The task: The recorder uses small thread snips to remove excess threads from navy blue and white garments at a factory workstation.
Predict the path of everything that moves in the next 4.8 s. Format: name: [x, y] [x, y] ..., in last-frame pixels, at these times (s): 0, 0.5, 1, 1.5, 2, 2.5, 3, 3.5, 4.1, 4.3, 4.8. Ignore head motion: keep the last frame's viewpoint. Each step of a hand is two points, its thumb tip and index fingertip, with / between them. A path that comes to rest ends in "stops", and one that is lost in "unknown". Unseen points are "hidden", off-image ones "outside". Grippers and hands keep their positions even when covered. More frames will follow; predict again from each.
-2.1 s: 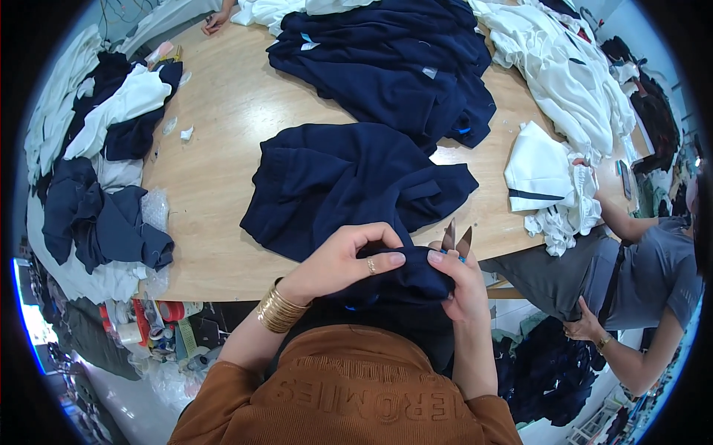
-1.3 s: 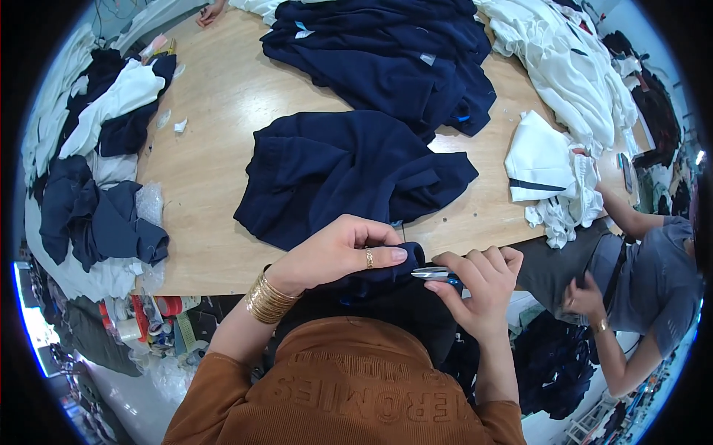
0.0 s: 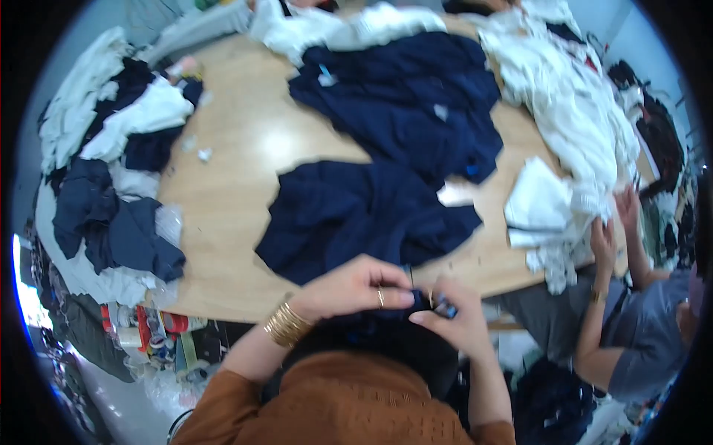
navy shorts with blue stripe: [362, 225] [361, 226] [354, 223] [360, 227] [363, 227] [364, 228] [369, 228] [361, 235] [363, 235] [363, 202] [354, 216]
blue-handled thread snips: [441, 306] [468, 211] [397, 286] [382, 332] [392, 331] [411, 336] [409, 306] [446, 295] [580, 262] [588, 169] [528, 255]
left hand: [409, 299]/[409, 301] [328, 232]/[325, 236] [310, 226]/[337, 219] [306, 223]/[349, 211] [366, 279]/[347, 238] [375, 293]/[347, 236] [378, 301]/[346, 232] [381, 354]/[398, 326] [248, 239]/[252, 230] [187, 135]/[194, 120] [233, 267]/[237, 247]
right hand: [410, 321]/[422, 294] [458, 212]/[468, 197] [399, 281]/[391, 266] [384, 319]/[376, 299] [398, 315]/[390, 298] [399, 320]/[399, 308] [389, 314]/[409, 292] [422, 294]/[427, 281] [559, 254]/[556, 236] [578, 149]/[580, 159] [513, 249]/[517, 256]

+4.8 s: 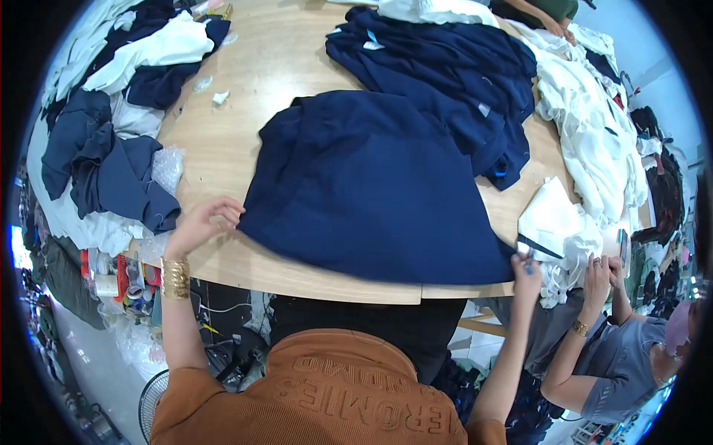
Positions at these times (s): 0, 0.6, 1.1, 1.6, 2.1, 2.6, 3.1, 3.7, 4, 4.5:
navy shorts with blue stripe: [373, 191] [364, 210] [369, 208] [388, 210] [394, 218] [392, 233] [353, 176] [352, 193] [362, 197] [356, 196]
blue-handled thread snips: [528, 264] [524, 252] [463, 215] [428, 255] [414, 261] [491, 176] [565, 138] [495, 258] [486, 249] [461, 196]
left hand: [230, 226]/[237, 205] [279, 200]/[275, 176] [326, 170]/[330, 167] [369, 228]/[370, 225] [377, 239]/[378, 235] [335, 271]/[333, 241] [154, 156]/[171, 128] [236, 205]/[234, 196] stops
right hand: [516, 254]/[517, 262] [514, 247]/[513, 243] [443, 203]/[440, 198] [404, 260]/[424, 241] [406, 266]/[424, 254] [478, 171]/[485, 155] [547, 150]/[545, 118] [489, 260]/[489, 253] [477, 238]/[482, 233] [458, 200]/[465, 193]

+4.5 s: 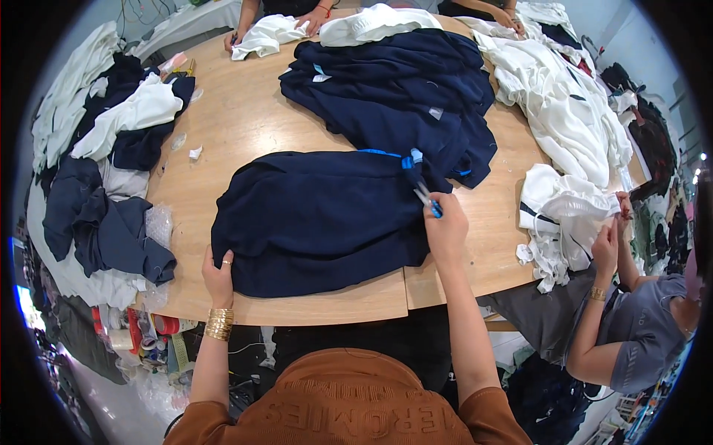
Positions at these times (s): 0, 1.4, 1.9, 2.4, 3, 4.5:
navy shorts with blue stripe: [329, 222] [319, 240] [324, 227] [327, 232] [312, 246] [363, 258]
blue-handled thread snips: [430, 201] [451, 272] [453, 273] [510, 250] [503, 262] [515, 243]
left hand: [228, 250]/[222, 243] outside [360, 283]/[358, 273] [226, 216]/[211, 205] [239, 297]/[239, 277] [247, 163]/[249, 185]
right hand: [428, 205]/[433, 197] [452, 274]/[449, 263] [435, 270]/[433, 264] [491, 241]/[497, 251] [485, 257]/[494, 269] [493, 253]/[491, 241]

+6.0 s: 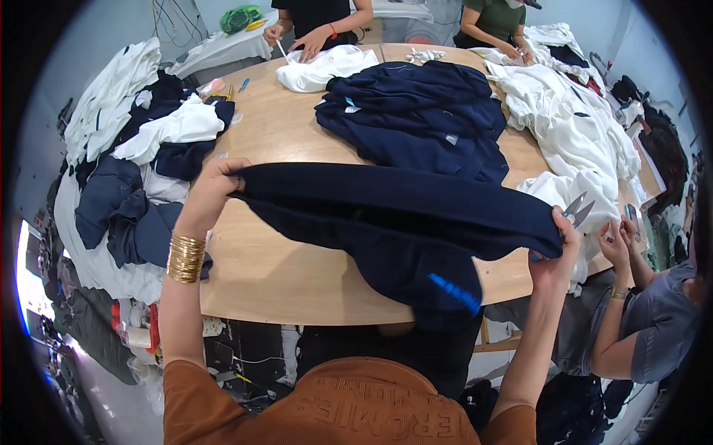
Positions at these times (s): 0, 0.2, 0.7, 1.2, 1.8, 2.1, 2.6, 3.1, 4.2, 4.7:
navy shorts with blue stripe: [401, 222] [391, 226] [391, 233] [384, 267] [396, 250] [394, 260] [407, 274] [419, 269] [427, 251] [426, 253]
blue-handled thread snips: [574, 214] [572, 219] [567, 224] [453, 211] [565, 233] [562, 243] [490, 266] [521, 275] [476, 293] [470, 299]
left hand: [240, 186]/[258, 172] [228, 180]/[244, 155] [234, 186]/[254, 168] [347, 220]/[372, 210] [268, 203]/[289, 195] [286, 214]/[307, 206] [397, 253]/[406, 240] [415, 262]/[412, 259] [439, 276]/[439, 280] [436, 276]/[438, 280]
right hand: [557, 210]/[553, 206] [554, 215]/[553, 215] [545, 219]/[544, 220] [424, 232]/[433, 226] [550, 232]/[545, 234] [543, 242]/[542, 245] [478, 263]/[485, 270] [502, 271]/[504, 273] [459, 296]/[477, 277] [458, 302]/[472, 283]

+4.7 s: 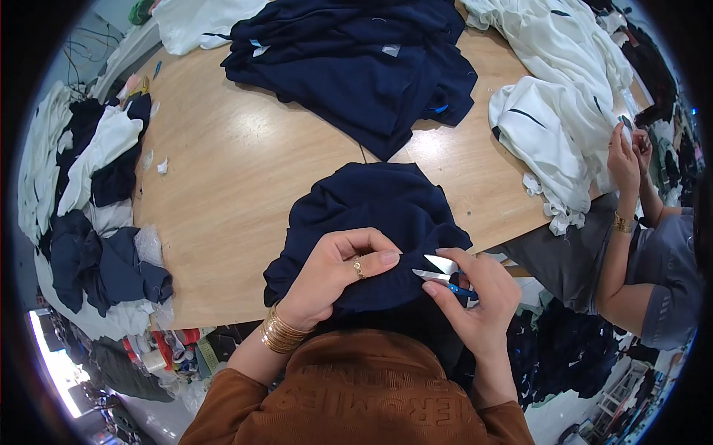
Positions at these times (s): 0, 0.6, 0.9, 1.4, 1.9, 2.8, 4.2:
navy shorts with blue stripe: [373, 226] [385, 224] [378, 225] [371, 225] [369, 227] [343, 232] [336, 238]
blue-handled thread snips: [446, 277] [432, 301] [454, 289] [456, 277] [433, 277] [410, 277] [406, 281]
left hand: [392, 258]/[397, 260] [398, 249]/[399, 261] [405, 246]/[403, 261] [405, 249]/[400, 265] [403, 255]/[389, 270] [385, 272]/[382, 270] [379, 294]/[380, 272]
right hand: [430, 282]/[447, 256] [406, 271]/[417, 257] [424, 265]/[430, 261] [429, 283]/[448, 266] [423, 285]/[444, 271] [388, 285]/[397, 257] [385, 280]/[398, 271]

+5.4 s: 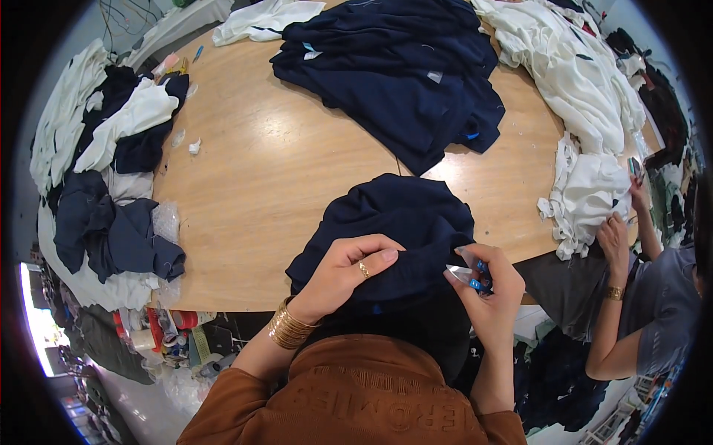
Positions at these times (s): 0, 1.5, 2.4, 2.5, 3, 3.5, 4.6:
navy shorts with blue stripe: [390, 234] [401, 234] stops
blue-handled thread snips: [470, 276] [446, 271] [443, 278] [442, 278] [452, 273] stops
left hand: [394, 252]/[403, 256] [403, 259]/[411, 260] stops
right hand: [453, 273]/[467, 252] [433, 280]/[452, 255] [435, 285]/[451, 269] [435, 284]/[451, 270] stops

